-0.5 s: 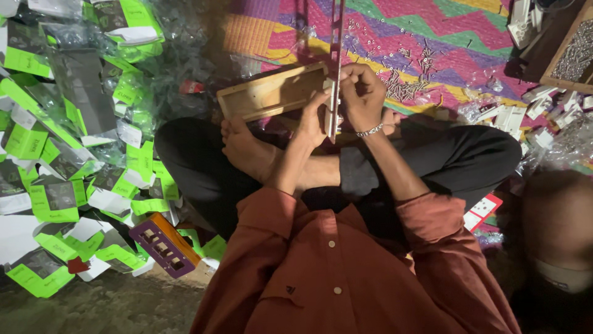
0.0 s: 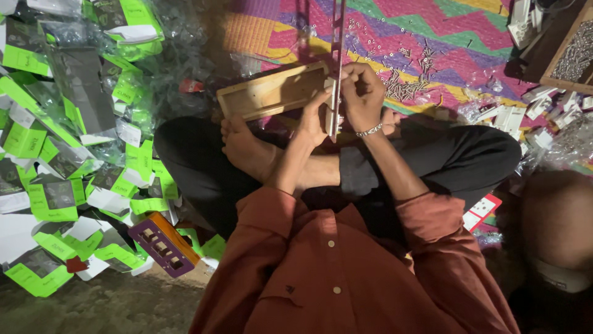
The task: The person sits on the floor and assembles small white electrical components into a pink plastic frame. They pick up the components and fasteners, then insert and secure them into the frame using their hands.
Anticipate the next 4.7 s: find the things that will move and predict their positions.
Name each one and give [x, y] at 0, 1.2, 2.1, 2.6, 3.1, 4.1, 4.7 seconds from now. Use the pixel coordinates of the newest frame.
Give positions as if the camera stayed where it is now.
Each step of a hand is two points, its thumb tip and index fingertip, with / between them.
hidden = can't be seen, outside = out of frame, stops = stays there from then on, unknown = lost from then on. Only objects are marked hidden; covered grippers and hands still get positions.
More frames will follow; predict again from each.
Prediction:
pink plastic frame: [337, 65] [326, 62] [327, 62] [309, 74] [331, 67] [361, 85] [357, 88]
left hand: [328, 82]/[335, 81] [312, 79]/[332, 83] [337, 112]/[324, 77] [322, 107]/[315, 83] [340, 104]/[308, 63] [344, 120]/[340, 77] [344, 121]/[338, 77]
right hand: [344, 78]/[343, 75] [326, 86]/[332, 83] [376, 77]/[380, 62] outside outside [355, 94]/[366, 85] [377, 81]/[376, 73]

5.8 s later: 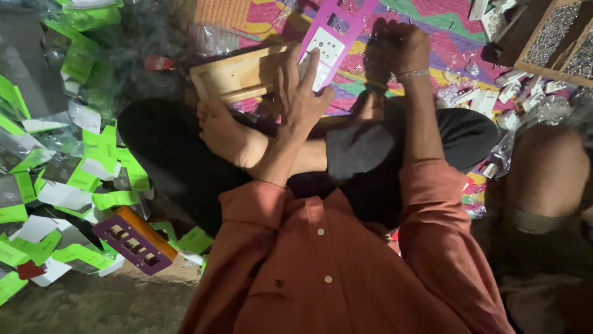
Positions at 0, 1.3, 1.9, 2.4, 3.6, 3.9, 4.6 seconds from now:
pink plastic frame: [332, 32] [335, 43] [343, 49] [340, 58] [310, 58] [310, 58] [317, 59]
white electrical socket: [325, 45] [330, 50] [340, 57] [338, 67] [311, 41] [310, 43] [320, 44]
left hand: [326, 87]/[316, 51] [327, 91]/[321, 54] [334, 97]/[334, 59] [336, 101]/[339, 65] [312, 77]/[321, 67] [317, 74]/[325, 60] [319, 76]/[331, 64]
right hand: [377, 39]/[381, 33] [371, 47]/[376, 45] [363, 47]/[361, 45] [350, 54]/[344, 49] [377, 48]/[375, 40] [363, 54]/[362, 46] [406, 21]/[417, 30]

